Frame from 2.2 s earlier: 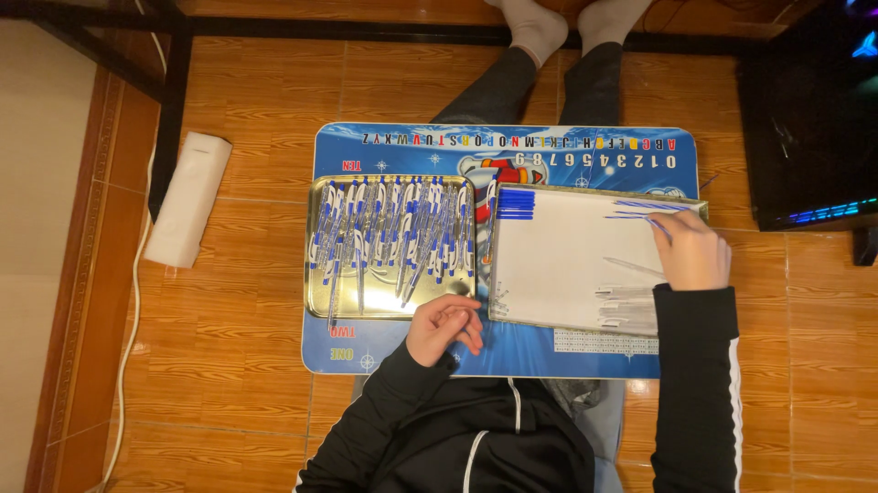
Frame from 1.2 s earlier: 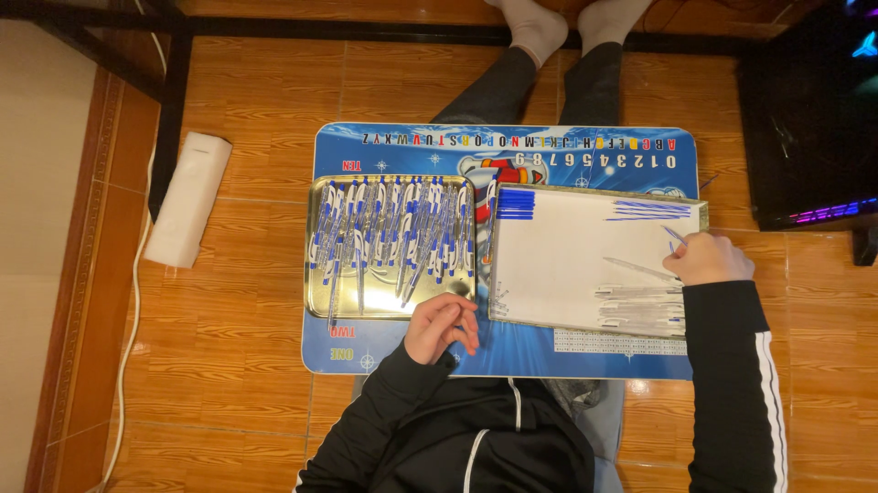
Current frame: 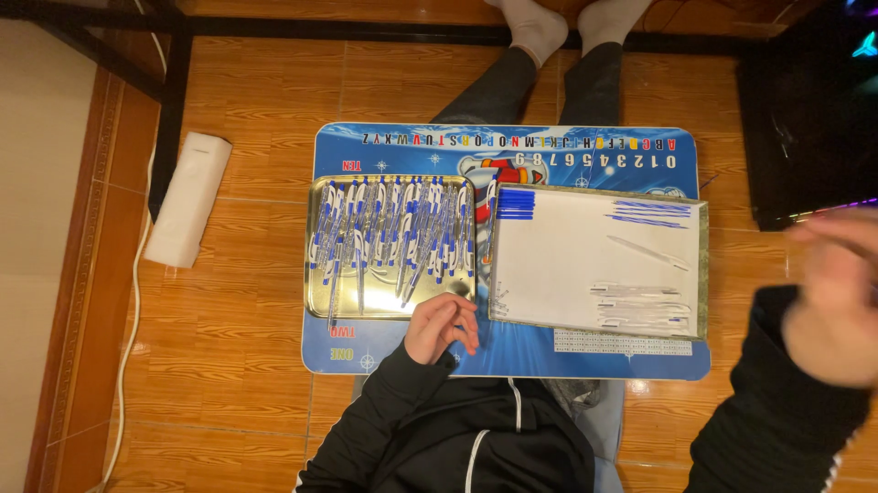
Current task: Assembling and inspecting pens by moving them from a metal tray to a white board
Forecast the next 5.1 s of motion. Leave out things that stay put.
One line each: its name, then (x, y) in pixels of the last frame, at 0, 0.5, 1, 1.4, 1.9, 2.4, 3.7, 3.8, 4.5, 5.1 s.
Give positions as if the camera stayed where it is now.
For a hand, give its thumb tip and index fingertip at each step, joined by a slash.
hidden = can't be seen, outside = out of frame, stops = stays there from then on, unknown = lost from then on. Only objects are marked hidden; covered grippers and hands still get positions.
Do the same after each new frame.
thin blue ink refill: hidden hidden hidden (616, 274) (551, 296) (564, 309) hidden hidden (522, 324) (537, 307)
clear pen with white clip: hidden hidden hidden hidden (399, 249) (530, 305) (458, 271) (458, 273) (470, 274) (476, 293)
left hand: (452, 304)/(474, 308) (447, 303)/(470, 307) (412, 267)/(416, 255) (407, 259)/(398, 246) (399, 259)/(394, 247) (487, 316)/(495, 296) (461, 284)/(461, 267) (462, 284)/(463, 271) (466, 279)/(467, 266) (482, 305)/(477, 290)

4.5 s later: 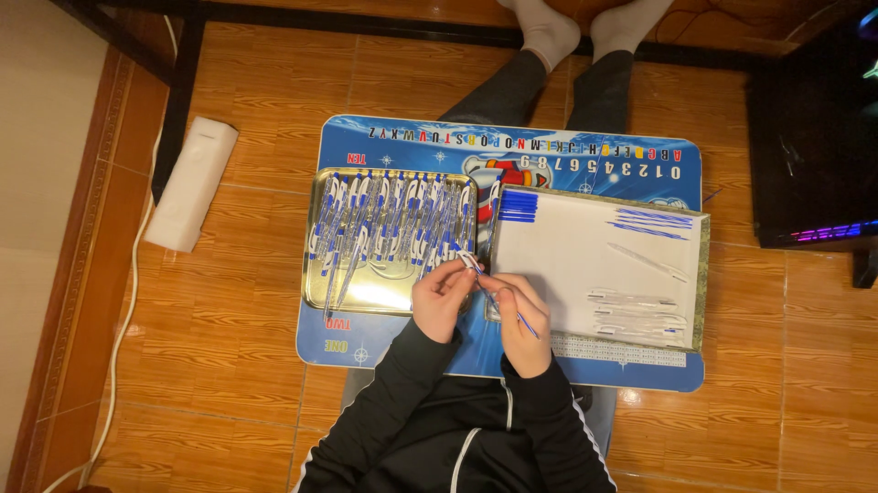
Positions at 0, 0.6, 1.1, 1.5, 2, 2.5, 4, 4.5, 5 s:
thin blue ink refill: (525, 323) (541, 307) (539, 306) (648, 294) (560, 233) (529, 297) (665, 297) (576, 289) (606, 273)
clear pen with white clip: (475, 271) (479, 291) (484, 300) (479, 289) (479, 286) (482, 285) (639, 291) hidden hidden
blue pen plunger: hidden hidden hidden (591, 266) (531, 224) (523, 237) stops
thin blue ink refill: hidden hidden hidden hidden hidden hidden (493, 270) (504, 287) (507, 281)
left hand: (469, 277)/(471, 264) (485, 303)/(481, 288) (500, 306)/(494, 287) (484, 292)/(485, 284) (472, 284)/(476, 269) (465, 277)/(456, 252) (467, 288)/(478, 278) (484, 301)/(494, 287) (480, 299)/(492, 285)
right hand: (505, 286)/(481, 278) (525, 298)/(500, 296) (511, 293)/(503, 282) (618, 267)/(610, 264) (534, 234)/(544, 215) (513, 296)/(505, 274) (651, 303)/(656, 287) (531, 274)/(530, 262) (551, 259)/(539, 257)

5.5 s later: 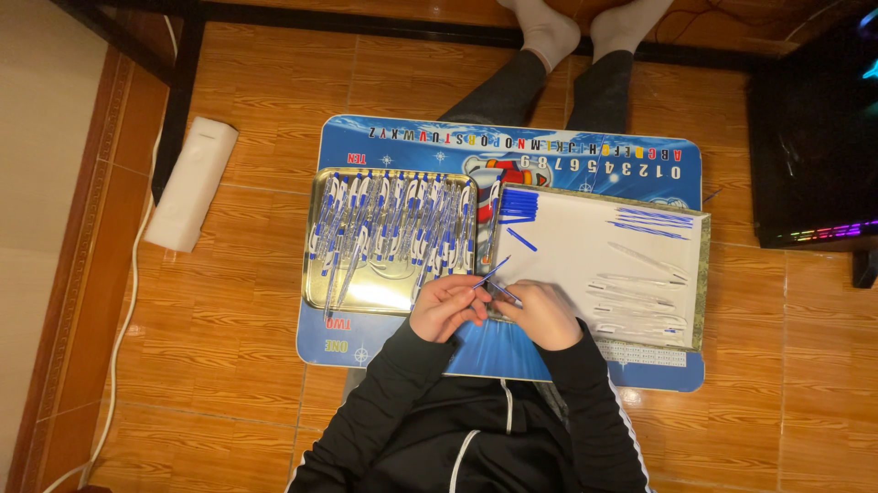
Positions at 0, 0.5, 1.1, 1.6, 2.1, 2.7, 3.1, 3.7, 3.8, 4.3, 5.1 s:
thin blue ink refill: (509, 297) (509, 294) (516, 288) (597, 257) (667, 232) hidden hidden (667, 264) (638, 291) (524, 361) (586, 323)
clear pen with white clip: hidden hidden hidden hidden hidden hidden hidden (382, 255) (407, 268) (475, 287) (483, 305)
thin blue ink refill: (492, 273) (492, 274) (497, 274) (633, 230) hidden hidden hidden hidden hidden hidden hidden
left hand: (469, 294)/(480, 280) (469, 294)/(479, 281) (473, 291)/(481, 279) (483, 291)/(495, 279) (482, 298)/(496, 287) (406, 253)/(409, 238) (402, 247)/(394, 234) (391, 254)/(384, 237) (425, 269)/(418, 250) (464, 288)/(467, 269) (500, 314)/(496, 293)
right hand: (498, 304)/(514, 310) (498, 301)/(511, 308) (509, 291)/(508, 283) (623, 238)/(618, 233) (665, 230)/(673, 219) (646, 238)/(656, 225) (656, 235)/(654, 227) (646, 254)/(629, 237) (612, 275)/(592, 262) (492, 331)/(487, 312) (554, 311)/(533, 290)

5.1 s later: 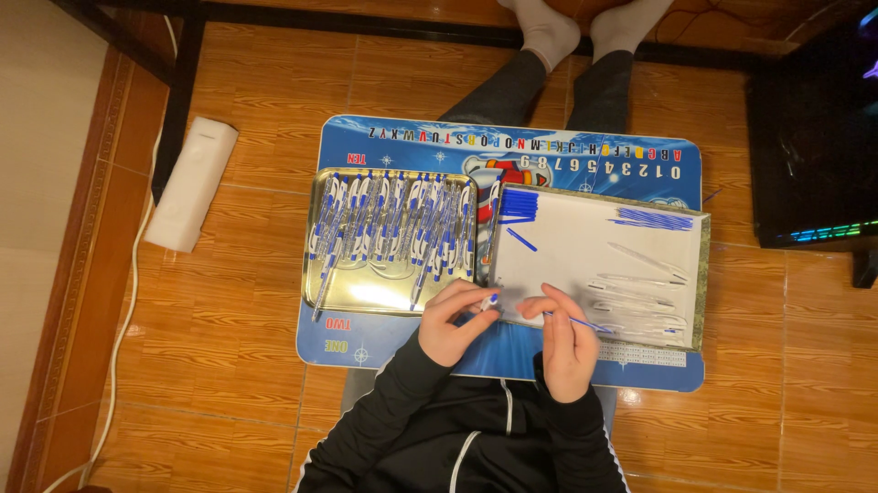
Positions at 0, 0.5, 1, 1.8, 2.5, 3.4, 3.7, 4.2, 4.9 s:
thin blue ink refill: (587, 323) (586, 339) (516, 233) (524, 316) (682, 326) (681, 284) (687, 296) (588, 314) hidden
clear pen with white clip: (484, 305) (507, 325) (490, 306) (486, 295) (645, 311) (645, 282) (645, 282) hidden hidden
blue pen plunger: hidden (535, 326) (552, 208) stops
thin blue ink refill: hidden hidden hidden hidden (532, 306) (507, 293) (506, 290) (532, 304) (511, 278)
left hand: (501, 314)/(497, 293) (519, 328)/(527, 313) (501, 309)/(509, 300) (458, 282)/(462, 268) (493, 315)/(502, 308) (480, 309)/(490, 303) (480, 308)/(490, 302) (493, 314)/(499, 308) (477, 299)/(488, 299)
right hand: (555, 311)/(534, 290) (554, 318)/(542, 321) (521, 240)/(522, 233) (506, 316)/(494, 292) (628, 306)/(631, 303) (676, 289)/(688, 264) (680, 301)/(686, 283) (585, 314)/(572, 288) (510, 293)/(509, 288)

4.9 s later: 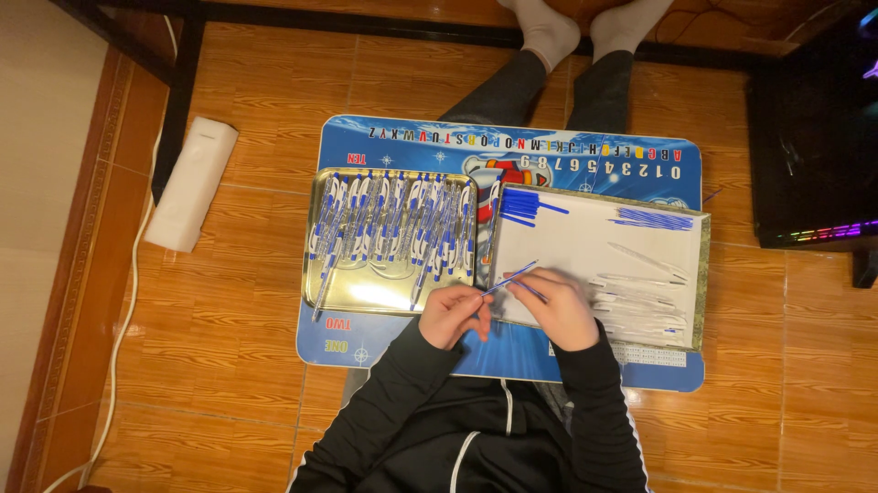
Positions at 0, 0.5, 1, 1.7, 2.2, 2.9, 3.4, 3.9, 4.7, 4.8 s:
thin blue ink refill: hidden hidden hidden (731, 248) (780, 256) (708, 256) (670, 305) (528, 355) (547, 326) (547, 327)
clear pen with white clip: hidden hidden hidden hidden hidden hidden (351, 281) (468, 296) (481, 330) (482, 330)
thin blue ink refill: (510, 278) (617, 236) (640, 243) hidden hidden hidden hidden hidden hidden hidden
left hand: (477, 299)/(487, 299) (483, 302)/(500, 290) (483, 302)/(501, 299) (389, 250)/(374, 227) (384, 253)/(378, 233) (372, 259)/(366, 250) (372, 271)/(355, 254) (473, 300)/(474, 283) (500, 339)/(494, 323) (500, 338)/(495, 324)
right hand: (510, 293)/(508, 288) (608, 237)/(603, 229) (650, 233)/(657, 228) (719, 239)/(720, 231) (763, 261)/(747, 252) (693, 255)/(682, 247) (631, 290)/(619, 278) (492, 322)/(477, 311) (517, 324)/(499, 326) (520, 324)/(501, 327)

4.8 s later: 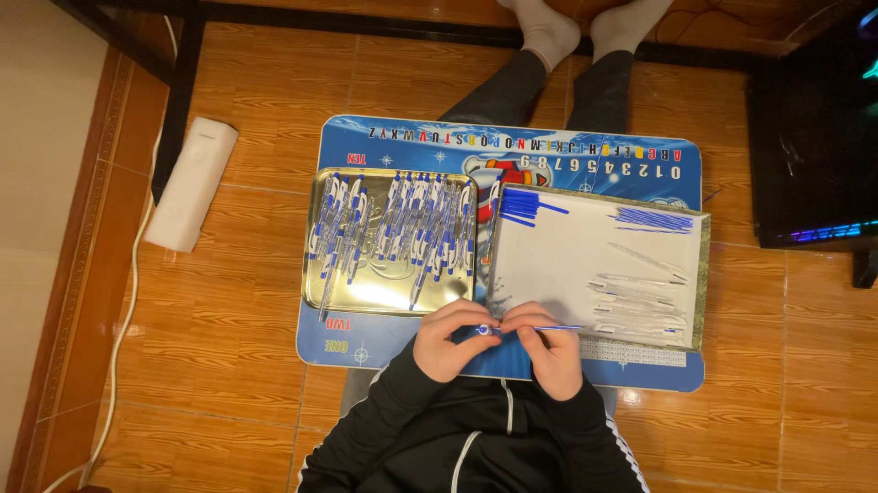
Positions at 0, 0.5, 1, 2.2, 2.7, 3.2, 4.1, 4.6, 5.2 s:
thin blue ink refill: (549, 327) (544, 326) (627, 263) hidden (560, 309) (693, 309) (627, 315) (570, 299) (512, 305)
clear pen with white clip: (484, 330) (491, 329) (485, 313) (482, 300) (522, 303) (673, 291) hidden hidden hidden
blue pen plunger: hidden hidden (584, 242) (523, 222) stops
left hand: (502, 337)/(497, 323) (507, 331)/(508, 317) (499, 316)/(501, 301) (457, 289)/(456, 278) (473, 304)/(479, 297) (450, 289)/(461, 285) (446, 285)/(456, 284) (444, 285)/(455, 286) (438, 283)/(448, 284)
right hand: (522, 324)/(503, 327) (512, 325)/(505, 318) (598, 256)/(598, 247) (513, 299)/(498, 289) (531, 310)/(528, 296) (651, 295)/(654, 290) (607, 300)/(594, 291) (539, 290)/(526, 284) (503, 309)/(506, 304)

